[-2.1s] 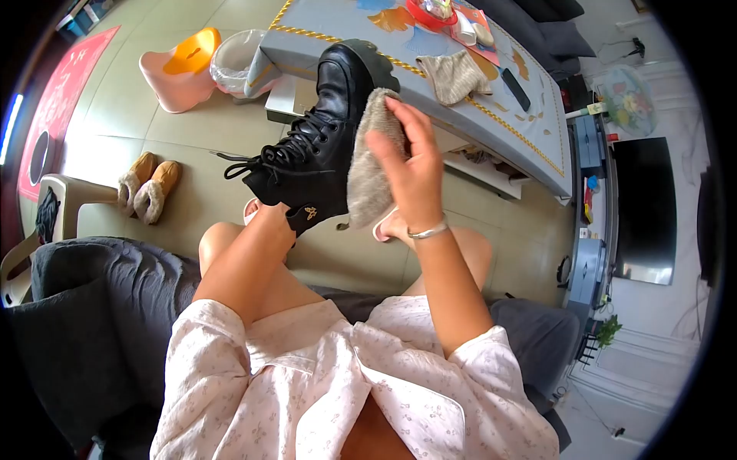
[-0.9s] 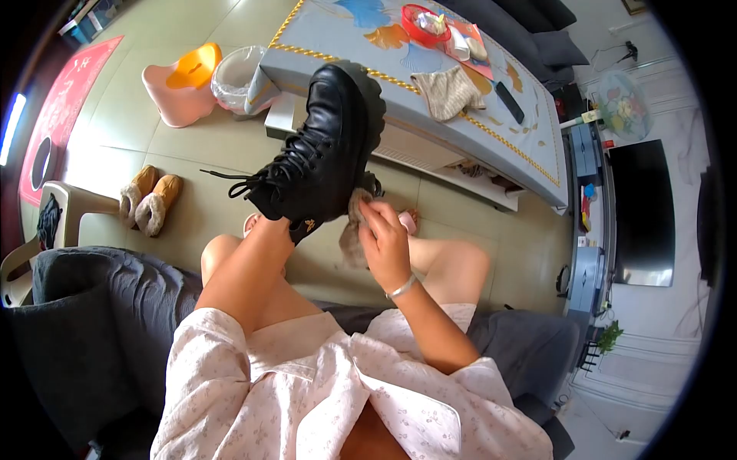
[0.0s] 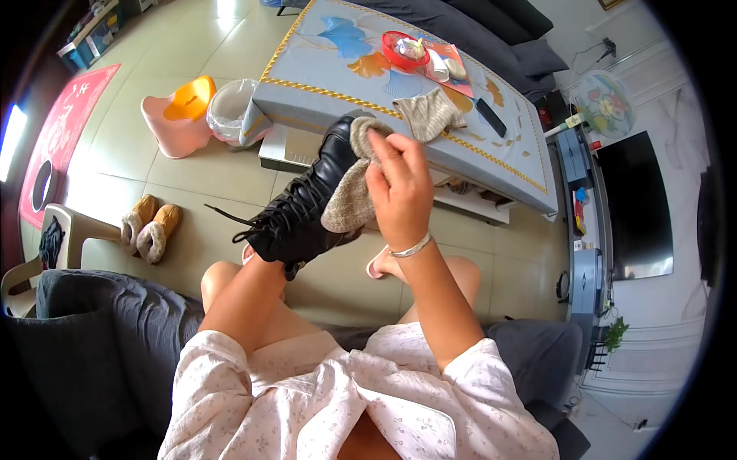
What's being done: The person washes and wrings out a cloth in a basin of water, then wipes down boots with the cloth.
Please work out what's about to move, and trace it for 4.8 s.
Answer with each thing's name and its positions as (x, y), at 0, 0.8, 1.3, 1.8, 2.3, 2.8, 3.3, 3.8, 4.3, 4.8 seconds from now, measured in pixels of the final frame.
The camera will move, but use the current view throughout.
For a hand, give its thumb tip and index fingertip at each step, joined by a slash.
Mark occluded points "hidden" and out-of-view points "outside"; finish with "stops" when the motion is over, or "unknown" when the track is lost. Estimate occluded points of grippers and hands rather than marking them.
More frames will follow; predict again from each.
beige knitted cloth: (354, 184) (375, 215) (390, 211) (412, 197) (407, 212) (385, 210) (362, 201) (356, 205) (352, 203) (439, 225)
right hand: (376, 163)/(375, 131) (398, 202)/(400, 176) (410, 194)/(416, 172) (420, 192)/(423, 175) (415, 195)/(416, 184) (391, 203)/(389, 194) (375, 209)/(370, 202) (367, 214)/(361, 208) (363, 214)/(355, 205) (456, 204)/(461, 189)

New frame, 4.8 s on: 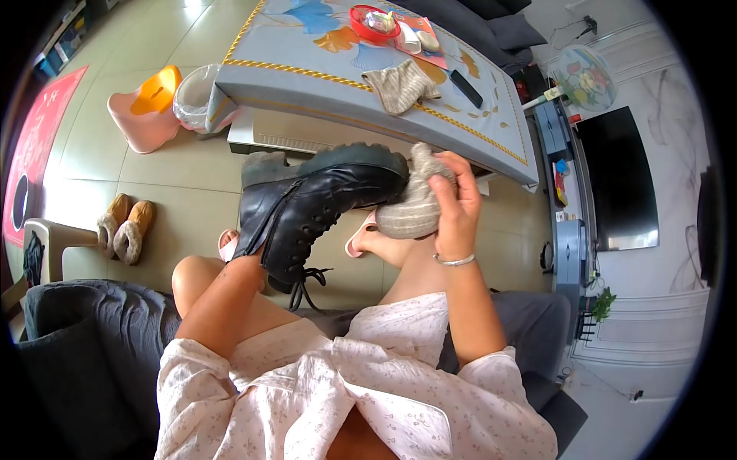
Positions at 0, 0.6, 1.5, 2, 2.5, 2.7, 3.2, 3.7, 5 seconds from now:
black leather lace-up boot: hidden hidden hidden (295, 176) (333, 188) (312, 191) (337, 244) (331, 255) hidden
beige knitted cloth: (413, 198) (399, 212) (325, 286) (312, 262) (328, 309) hidden hidden hidden (367, 217)
right hand: (430, 175)/(435, 157) (397, 194)/(401, 176) (282, 272)/(313, 227) (288, 234)/(307, 211) (302, 279)/(305, 268) (307, 280)/(315, 274) (308, 332)/(281, 314) (308, 344)/(273, 330) (348, 159)/(342, 152)

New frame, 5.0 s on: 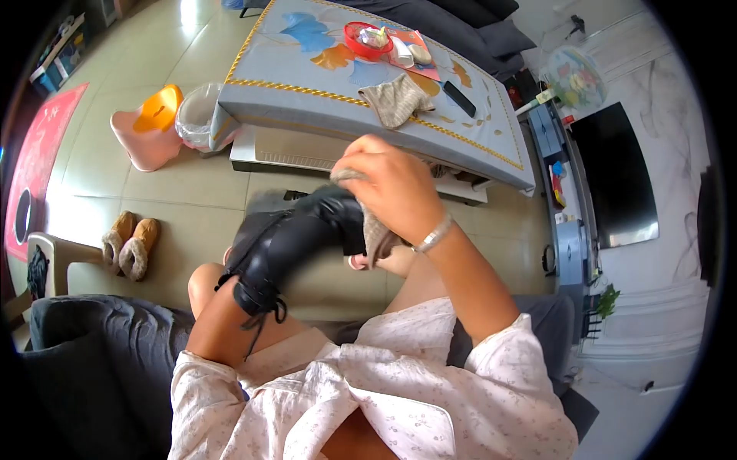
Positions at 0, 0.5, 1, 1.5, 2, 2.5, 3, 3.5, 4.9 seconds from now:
black leather lace-up boot: hidden hidden hidden (304, 223) (293, 223) (276, 214) (266, 203) (261, 217) (253, 211)
beige knitted cloth: (371, 224) (421, 216) (369, 226) (395, 206) (349, 218) (316, 188) (327, 188) (301, 168) (307, 170)
right hand: (351, 171)/(345, 164) (434, 191)/(447, 175) (354, 188)/(360, 183) (390, 177)/(400, 158) (343, 200)/(349, 192) (307, 151)/(312, 142) (333, 159)/(340, 142) (307, 151)/(300, 132) (301, 146)/(312, 132)

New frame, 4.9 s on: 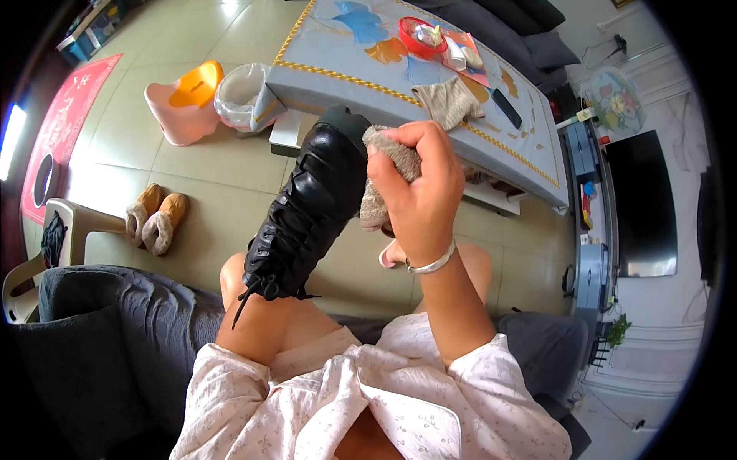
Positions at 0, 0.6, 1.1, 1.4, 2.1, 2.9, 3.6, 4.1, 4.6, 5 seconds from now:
black leather lace-up boot: (309, 207) (328, 200) (315, 201) (306, 191) (317, 210) (337, 229) (338, 244) (351, 227) (329, 200) (294, 200)
beige knitted cloth: (382, 175) (400, 233) (369, 200) (402, 209) (411, 183) (425, 193) (392, 228) (479, 206) (366, 205) (333, 143)
left hand: (329, 162)/(349, 183) (356, 151)/(372, 175) (342, 141)/(360, 167) (300, 111)/(347, 151) (353, 156)/(368, 182) (366, 195)/(366, 213) (375, 205)/(372, 221) (356, 192)/(357, 209) (359, 163)/(364, 179) (309, 158)/(318, 173)
right hand: (378, 148)/(393, 135) (414, 195)/(419, 197) (373, 178)/(386, 173) (439, 183)/(426, 170) (412, 183)/(435, 130) (434, 149)/(430, 144) (392, 183)/(400, 177) (503, 173)/(501, 165) (362, 189)/(378, 191) (329, 126)/(341, 116)

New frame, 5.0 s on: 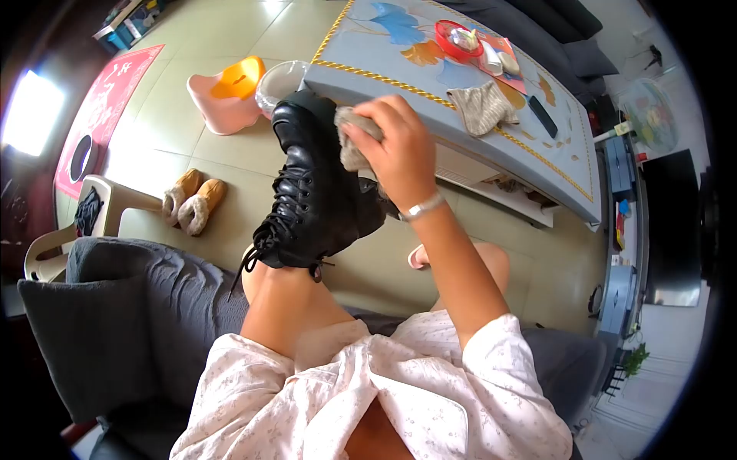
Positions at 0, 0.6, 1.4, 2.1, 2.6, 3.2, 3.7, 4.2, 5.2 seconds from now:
black leather lace-up boot: (317, 190) (303, 255) (307, 260) (302, 252) (356, 233) (319, 303) (307, 320) (315, 327) (312, 312)
beige knitted cloth: (355, 139) (341, 244) (317, 218) (347, 274) (440, 277) (434, 292) (362, 300) (362, 300) (362, 341)
left hand: (333, 152)/(341, 167) (318, 234)/(320, 244) (298, 243)/(297, 253) (316, 241)/(309, 242) (357, 241)/(349, 235) (324, 265)/(312, 252) (325, 288)/(314, 284) (337, 296)/(331, 286) (307, 276)/(300, 268)
right hand: (351, 124)/(363, 115) (337, 238)/(344, 227) (311, 206)/(313, 197) (344, 267)/(350, 262) (459, 258)/(455, 252) (440, 276)/(444, 267) (345, 306)/(344, 295) (358, 299)/(356, 287) (344, 330)/(346, 318)

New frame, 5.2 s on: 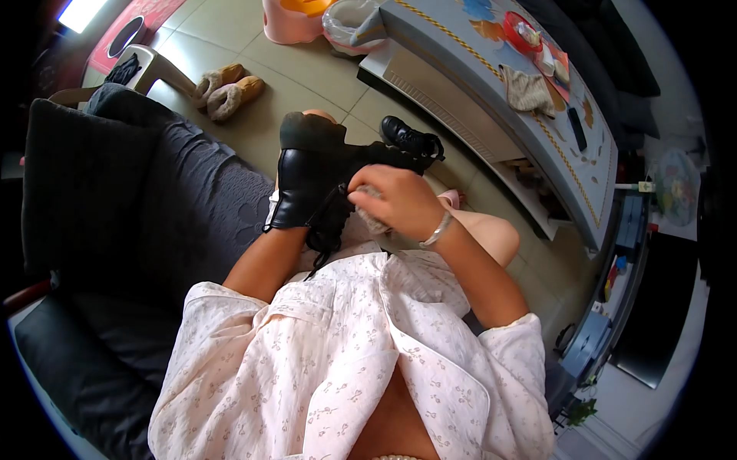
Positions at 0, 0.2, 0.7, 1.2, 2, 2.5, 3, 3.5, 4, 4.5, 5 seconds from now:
black leather lace-up boot: (326, 181) (327, 181) (337, 170) (327, 170) (332, 153) (331, 173) (333, 185) (355, 187) stops
beige knitted cloth: (371, 214) (409, 180) (353, 216) (334, 202) (315, 211) (382, 207) (360, 216) (388, 200) (397, 209) (429, 211) (387, 190)
left hand: (336, 142)/(332, 132) (336, 137)/(331, 129) (341, 133)/(330, 132) (328, 135)/(322, 136) (364, 147)/(353, 142) (364, 154)/(352, 147) (373, 162)/(364, 152) (381, 165)/(371, 155) (381, 161)/(372, 153) (379, 162)/(366, 149) (387, 167)/(378, 145)
right hand: (357, 193)/(362, 185) (409, 145)/(424, 135) (325, 229)/(311, 220) (341, 190)/(336, 181) (329, 220)/(311, 219) (386, 181)/(377, 171) (358, 194)/(347, 190) (395, 187)/(386, 181) (406, 185)/(399, 175) (449, 187)/(448, 178) (391, 177)/(390, 172)

